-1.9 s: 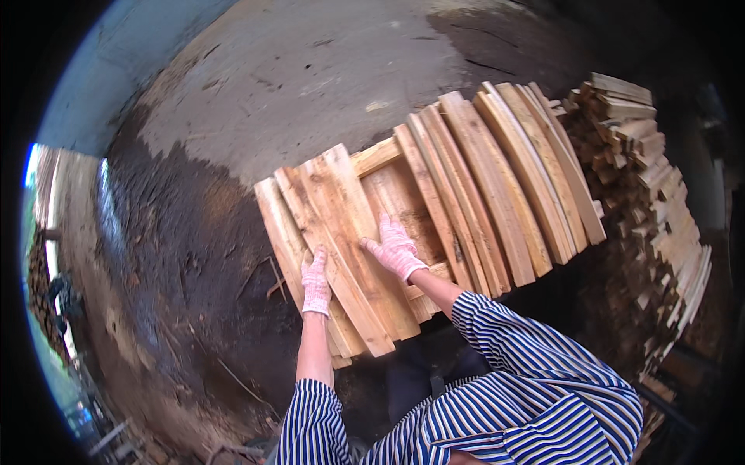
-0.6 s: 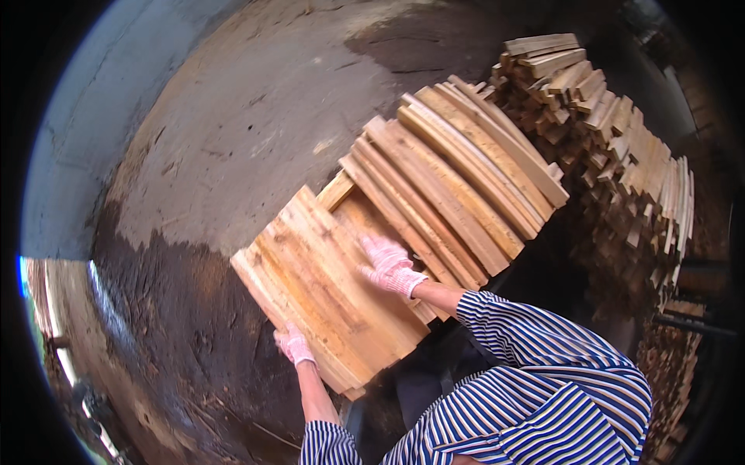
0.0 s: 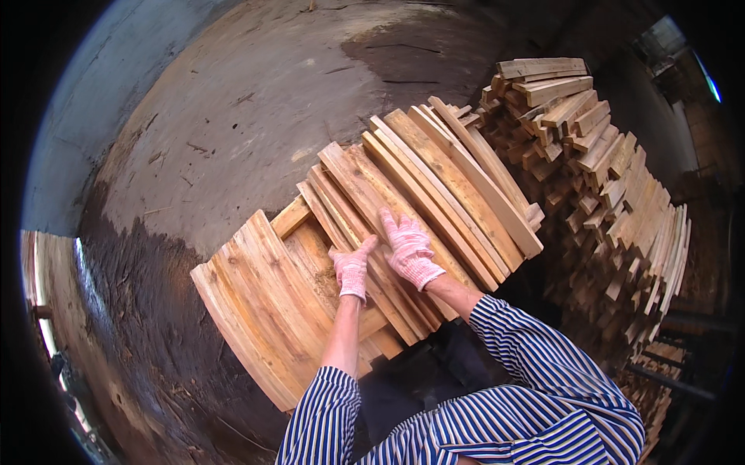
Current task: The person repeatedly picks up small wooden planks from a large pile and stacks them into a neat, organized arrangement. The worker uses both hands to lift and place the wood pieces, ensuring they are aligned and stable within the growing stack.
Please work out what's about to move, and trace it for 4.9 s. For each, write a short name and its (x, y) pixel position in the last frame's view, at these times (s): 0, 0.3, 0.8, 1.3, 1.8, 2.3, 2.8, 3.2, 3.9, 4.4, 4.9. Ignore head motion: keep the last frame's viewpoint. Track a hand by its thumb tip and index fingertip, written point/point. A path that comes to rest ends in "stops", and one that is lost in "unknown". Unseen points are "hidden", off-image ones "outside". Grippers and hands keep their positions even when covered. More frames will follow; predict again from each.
pale wooden slat: (357, 258) (348, 266) (279, 322) (297, 307) (296, 311) (294, 313) (296, 313) (300, 308) (294, 307) (294, 275) (253, 343)
pinkish wooden plank: (398, 223) (371, 234) (336, 271) (320, 269) (336, 274) stops
yellowish wooden plank: hidden hidden (406, 234) (406, 234) (421, 227) (394, 225) (368, 265) (349, 268) stops
narrow wooden plank: hidden hidden (399, 230) (399, 230) (399, 230) (386, 232) (362, 260) stops
tan wooden plank: hidden hidden hidden hidden hidden (426, 220) (426, 220) (431, 211) (374, 242) (343, 284) (381, 229)
left hand: (379, 237)/(341, 244) (356, 249)/(351, 241) (275, 312)/(280, 302) (284, 289)/(292, 281) (271, 287)/(292, 286) (271, 287)/(291, 287) (273, 286)/(293, 286) (272, 285)/(292, 286) (275, 282)/(291, 283) (321, 290)/(314, 270) (230, 334)/(238, 316)
right hand: (390, 250)/(390, 208) (380, 250)/(386, 211) (321, 285)/(330, 250) (321, 305)/(327, 264) (379, 242)/(393, 212) (395, 244)/(388, 214) (367, 259)/(377, 232) (426, 227)/(416, 205) (370, 262)/(377, 232) (333, 293)/(334, 259) (382, 224)/(402, 200)

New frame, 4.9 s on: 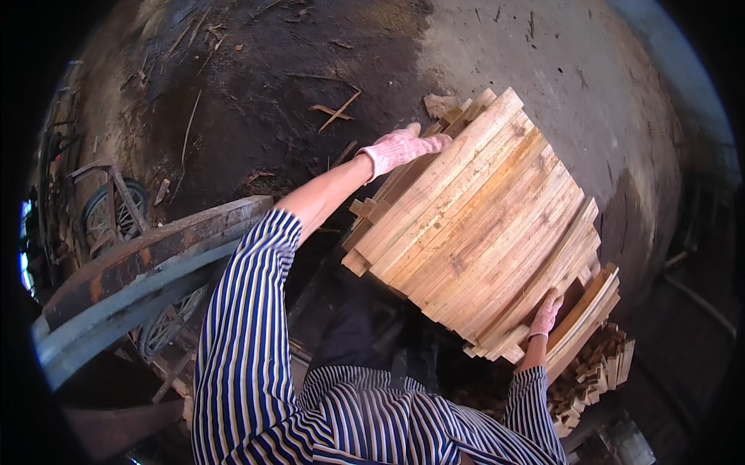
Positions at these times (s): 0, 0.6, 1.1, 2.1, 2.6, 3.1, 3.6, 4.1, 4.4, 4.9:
pale wooden slat: (433, 177) (435, 173) (458, 168) stops
tan wooden plank: (547, 285) (539, 275) (537, 351) (416, 318) (555, 326) (521, 276) (521, 276) (521, 276) hidden hidden
thin pale slat: (579, 314) (579, 314) (579, 314) (579, 314) (579, 314) (562, 329) (547, 307) stops
thin knotted slat: (572, 331) (572, 331) (572, 331) (572, 331) (572, 331) (572, 331) (572, 331) (567, 322) (563, 324) (564, 307)
left hand: (408, 123)/(439, 136) (452, 158)/(429, 154) (450, 158)/(430, 162) (439, 150)/(423, 155) (513, 260)/(544, 223) (517, 294)/(552, 247) (518, 292)/(554, 247) (516, 285)/(553, 240) (565, 329)/(578, 293) (573, 306)/(570, 273)
right hand: (556, 290)/(563, 293) (539, 279)/(559, 287) (553, 359)/(545, 336) (400, 311)/(405, 309) (551, 330)/(550, 331) (556, 315)/(573, 314) (539, 304)/(556, 297) (557, 317)/(574, 322) (555, 318)/(570, 317) (561, 331)/(574, 323)

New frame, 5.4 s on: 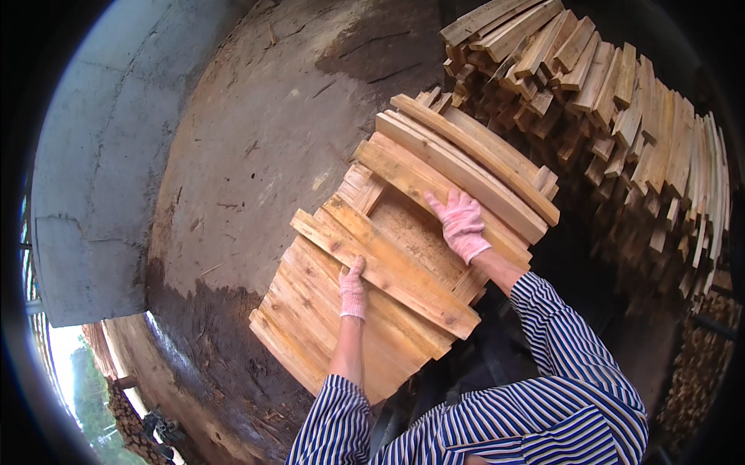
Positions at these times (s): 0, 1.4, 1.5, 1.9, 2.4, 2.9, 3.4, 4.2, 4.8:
thin knotted slat: (384, 273) (381, 272) (384, 270) (380, 275) (380, 276) (377, 279) (408, 252) (412, 176) (457, 193)
yellow speckled plank: (442, 203) (408, 246) stops
light wooden plank: (448, 192) (430, 208) (422, 224) stops
brownish wooden plank: (463, 174) (463, 174) (463, 174) (461, 162) (450, 189) (431, 212) stops
orange-tan wooden slat: (478, 156) (478, 156) (478, 156) (478, 156) (478, 156) (440, 193) stops
left hand: (362, 257)/(360, 251) (360, 258)/(355, 255) (359, 254)/(357, 252) (354, 259)/(354, 259) (356, 263)/(352, 260) (353, 265)/(351, 261) (382, 239)/(383, 234) (429, 317)/(372, 302) (417, 315)/(362, 292)
right hand: (451, 210)/(433, 188) (430, 223)/(419, 198) (418, 228)/(416, 205) (454, 159)/(435, 145) (425, 190)/(427, 171) (435, 187)/(438, 171) (420, 278)/(412, 239) (435, 201)/(430, 168) (463, 228)/(466, 189)

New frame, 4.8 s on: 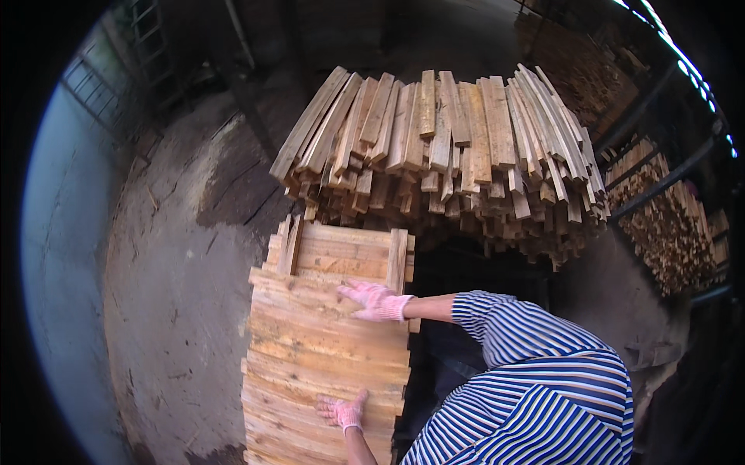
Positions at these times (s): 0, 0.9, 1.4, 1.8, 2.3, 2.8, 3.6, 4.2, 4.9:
bundle of wooden planks: hidden (396, 147) (420, 147) (406, 207) (339, 261) (294, 314) (309, 307) (333, 296) (325, 296)
left hand: (367, 393)/(316, 398) (391, 167)/(391, 176) (440, 166)/(424, 162) (421, 236)/(426, 245) (340, 229)/(335, 227) (289, 310)/(291, 294) (295, 293)/(298, 298) (300, 186)/(266, 174) (366, 137)/(346, 133)
right hand: (353, 314)/(340, 285) (413, 132)/(428, 127) (446, 141)/(451, 147) (434, 224)/(432, 200) (417, 359)/(404, 299) (344, 344)/(328, 294) (318, 303)/(307, 281) (323, 248)/(329, 218) (379, 139)/(389, 145)

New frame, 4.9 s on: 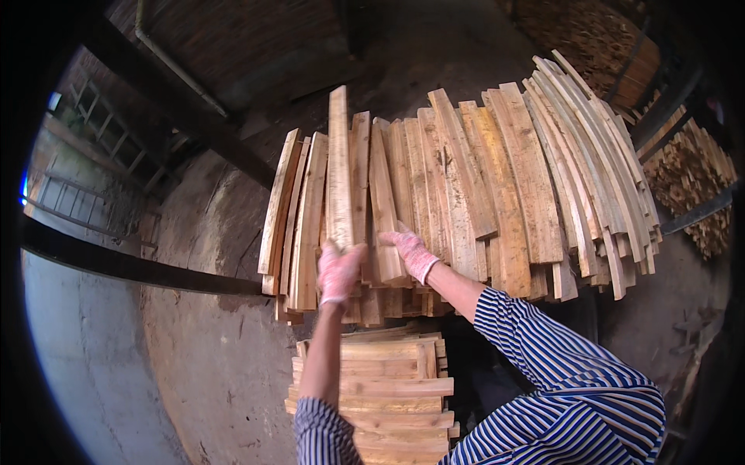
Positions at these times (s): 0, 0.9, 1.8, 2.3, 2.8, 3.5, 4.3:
bundle of wooden slats: (384, 200) (394, 339) (347, 434) (354, 387) (359, 365) (358, 374) (358, 374)
narrow wooden batten: (339, 174) (370, 304) (353, 430) (378, 409) (382, 404) outside outside
left hand: (359, 247)/(333, 237) (450, 427)/(428, 398) (321, 455)/(327, 438) (337, 433)/(351, 408) (340, 429)/(347, 410) outside (335, 411)/(353, 386)
right hand: (378, 235)/(394, 223) (426, 424)/(431, 360) (375, 450)/(351, 423) (375, 423)/(355, 406) (356, 374)/(344, 359) outside (390, 334)/(395, 295)

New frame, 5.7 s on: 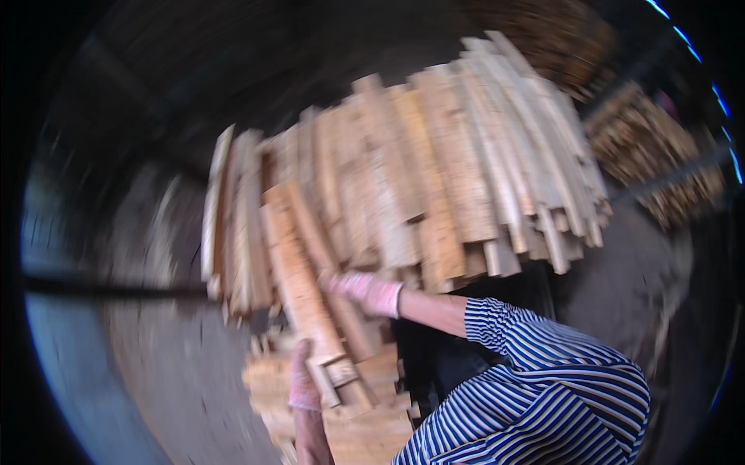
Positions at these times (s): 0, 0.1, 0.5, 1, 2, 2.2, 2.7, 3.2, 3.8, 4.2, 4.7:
thick bundle of wooden planks: (317, 288) (316, 317) (265, 419) outside (345, 427) (345, 424) (343, 423) (354, 418) (356, 435) outside outside
reddish wooden plank: hidden hidden hidden hidden hidden hidden (327, 411) (308, 350) stops
slim wooden batten: hidden hidden hidden hidden hidden hidden hidden (355, 403) (354, 413) outside (352, 444)
left hand: (302, 343)/(312, 336) (334, 374)/(329, 362) (348, 459)/(300, 442) outside (332, 431)/(336, 430) (337, 429)/(335, 419) (341, 424)/(340, 417) (343, 423)/(342, 419) (349, 441)/(345, 435) outside outside
right hand: (327, 296)/(320, 299) (315, 309)/(311, 309) (340, 463)/(300, 428) outside (342, 438)/(319, 408) (340, 426)/(320, 400) (317, 430)/(299, 410) (304, 353)/(291, 344) (351, 429)/(333, 411) outside (365, 450)/(352, 462)

